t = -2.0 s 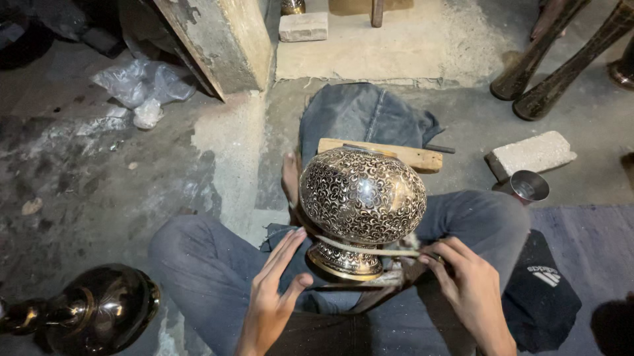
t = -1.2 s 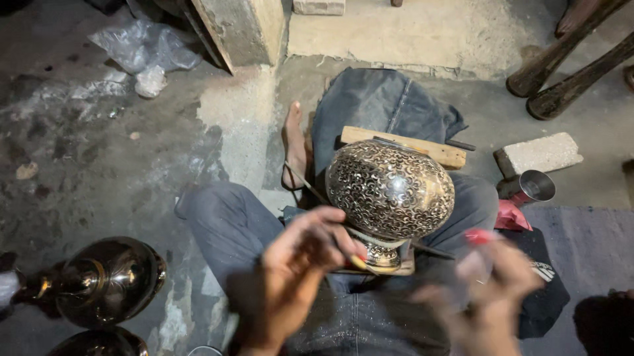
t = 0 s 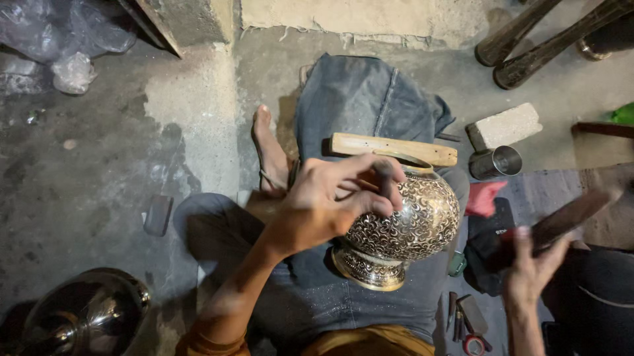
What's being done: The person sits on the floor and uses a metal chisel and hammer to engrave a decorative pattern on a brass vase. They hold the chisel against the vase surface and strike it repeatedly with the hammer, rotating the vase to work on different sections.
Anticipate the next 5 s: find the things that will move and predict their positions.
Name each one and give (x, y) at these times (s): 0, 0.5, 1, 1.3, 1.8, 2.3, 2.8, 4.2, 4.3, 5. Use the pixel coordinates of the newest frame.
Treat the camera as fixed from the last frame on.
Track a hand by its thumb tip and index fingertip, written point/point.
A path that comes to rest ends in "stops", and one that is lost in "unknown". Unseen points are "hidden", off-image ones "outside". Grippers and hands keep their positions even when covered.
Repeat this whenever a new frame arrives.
metal chisel: (385, 182) (404, 188) (401, 180) (408, 183) (408, 184) (407, 185) (410, 195) (409, 192) (417, 193) (398, 179)
wooden mallet stick: (557, 223) (565, 154) (462, 128) (490, 126) (550, 122) (473, 163) (480, 170) (471, 174) (546, 138) (489, 202)
left hand: (385, 200)/(400, 177) (391, 199)/(409, 179) (389, 196)/(399, 196) (388, 190)/(412, 171) (390, 194)/(394, 187) (392, 192)/(415, 180) (398, 202)/(426, 176) (397, 196)/(412, 186) (400, 196)/(417, 182) (387, 195)/(402, 174)
right hand: (523, 222)/(552, 213) (524, 173)/(538, 123) (487, 161)/(468, 112) (512, 178)/(492, 124) (499, 171)/(480, 139) (501, 197)/(494, 143) (520, 186)/(509, 157) (517, 191)/(508, 134) (520, 172)/(522, 119) (448, 199)/(452, 201)

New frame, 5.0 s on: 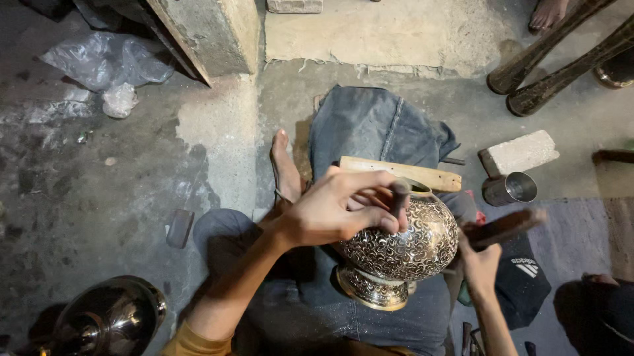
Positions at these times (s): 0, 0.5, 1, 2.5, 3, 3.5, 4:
metal chisel: (399, 201) (411, 216) (421, 213) (417, 215) (419, 222) (420, 229) (390, 188)
wooden mallet stick: (503, 228) (462, 186) (494, 189) (480, 190) (469, 197) (472, 211) (511, 247)
left hand: (389, 216)/(404, 197) (393, 220)/(417, 204) (389, 213)/(425, 206) (398, 227)/(413, 217) (397, 222)/(404, 221) (403, 235)/(417, 230) (389, 211)/(394, 198)
right hand: (460, 224)/(465, 226) (515, 211)/(518, 183) (509, 222)/(493, 193) (515, 222)/(504, 164) (508, 231)/(498, 165) (509, 240)/(484, 167) (463, 237)/(469, 224)

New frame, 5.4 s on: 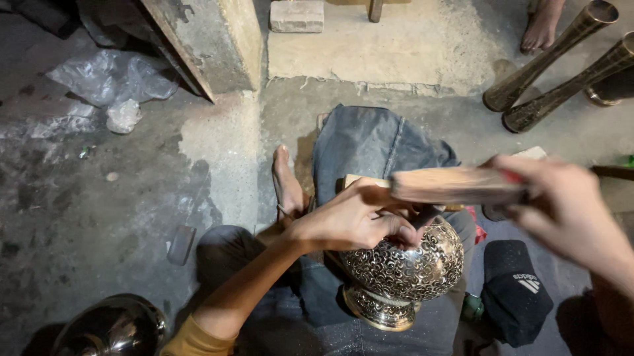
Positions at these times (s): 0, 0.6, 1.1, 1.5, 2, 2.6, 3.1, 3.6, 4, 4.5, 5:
metal chisel: (424, 218) (429, 218) (427, 224) (422, 236) (431, 220) (414, 221) (414, 214) (416, 215) (412, 224) (417, 217) (389, 204)
wooden mallet stick: (460, 186) (586, 145) (469, 203) (471, 216) (527, 187) (449, 197) (552, 166) (473, 176) (440, 194) (512, 171) (445, 123)
left hand: (408, 225)/(421, 220) (404, 220)/(433, 208) (407, 229)/(430, 226) (409, 233)/(439, 225) (400, 221)/(435, 213) (406, 216)/(422, 218) (389, 217)/(416, 203) (393, 221)/(412, 210) (389, 219)/(414, 205) (393, 220)/(411, 213) (380, 220)/(391, 213)
right hand: (497, 213)/(491, 169) (516, 205)/(506, 173) (495, 216)/(504, 194) (504, 238)/(501, 209) (520, 221)/(532, 183) (497, 227)/(483, 183) (498, 208)/(546, 131) (499, 209)/(491, 147) (508, 206)/(501, 169) (530, 196)/(512, 163) (492, 170)/(461, 115)

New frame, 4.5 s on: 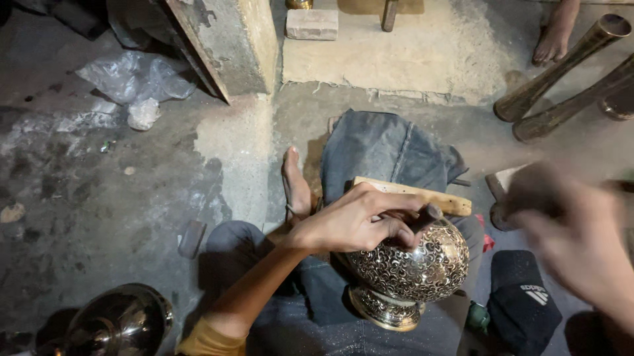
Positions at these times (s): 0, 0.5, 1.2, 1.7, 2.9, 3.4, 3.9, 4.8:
metal chisel: (424, 220) (396, 205) (394, 208) (399, 212) (404, 219) (406, 220) (409, 219) (411, 230)
wooden mallet stick: (520, 178) (454, 129) (448, 126) (425, 177) (430, 185) (436, 190) (464, 180) (447, 201)
left hand: (400, 222)/(418, 215) (387, 221)/(398, 214) (385, 222)/(398, 217) (384, 222)/(399, 212) (394, 229)/(411, 209) (393, 232)/(413, 207) (398, 229)/(414, 215) (389, 227)/(411, 224)
right hand: (538, 204)/(520, 169) (500, 177)/(471, 122) (486, 184)/(452, 124) (503, 187)/(458, 146) (510, 210)/(490, 169) (509, 207)/(489, 168) (512, 222)/(491, 162) (494, 226)/(493, 168)

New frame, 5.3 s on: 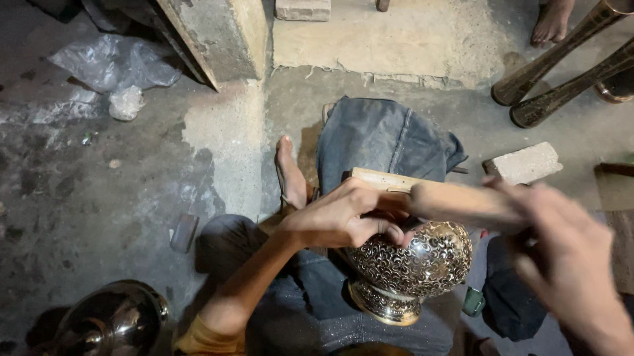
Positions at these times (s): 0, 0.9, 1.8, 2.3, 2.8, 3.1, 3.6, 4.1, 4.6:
metal chisel: (410, 223) (354, 201) (421, 198) (432, 205) (431, 204) (430, 206) (435, 208) (442, 211) (443, 207)
wooden mallet stick: (471, 206) (479, 228) (526, 217) (491, 186) (525, 168) (477, 187) (503, 182) (522, 183) (511, 223)
left hand: (392, 224)/(405, 228) (369, 225)/(364, 192) (417, 214)/(433, 190) (414, 214)/(435, 191) (409, 213)/(435, 196) (409, 210)/(436, 192) (411, 212)/(441, 194) (413, 215)/(443, 198) (432, 222)/(461, 198)
right hand: (513, 242)/(496, 178) (459, 246)/(478, 236) (492, 228)/(508, 209) (521, 208)/(528, 167) (506, 209)/(513, 154) (504, 214)/(501, 164) (496, 216)/(497, 169) (510, 228)/(505, 181) (508, 249)/(516, 218)

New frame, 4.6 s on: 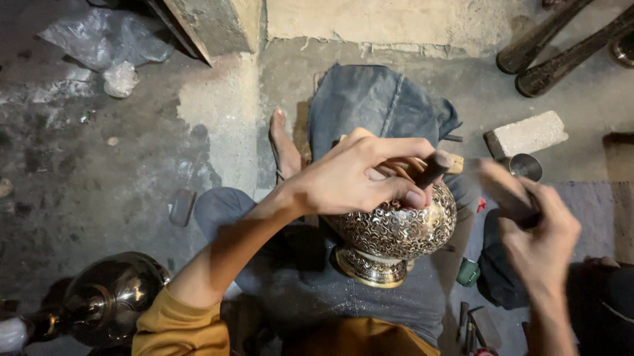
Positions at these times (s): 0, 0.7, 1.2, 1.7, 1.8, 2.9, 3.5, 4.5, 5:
metal chisel: (430, 172) (429, 191) (433, 192) (420, 183) (422, 181) (426, 188) (421, 180) (414, 190) (429, 197)
wooden mallet stick: (507, 193) (491, 177) (581, 180) (496, 183) (540, 173) (519, 138) (550, 131) (521, 215) (581, 182)
left hand: (419, 188)/(448, 162) (406, 194)/(441, 174) (400, 196)/(429, 184) (396, 186)/(431, 177) (395, 185)/(429, 175) (400, 195)/(427, 178) (390, 182)/(424, 163) (401, 206)/(423, 183) (404, 201)/(428, 188)
right hand: (504, 219)/(513, 187) (526, 212)/(524, 169) (527, 182)/(532, 152) (518, 213)/(514, 158) (525, 205)/(541, 149) (487, 175)/(503, 123) (514, 167)/(536, 92) (482, 208)/(491, 207) (526, 202)/(537, 186)

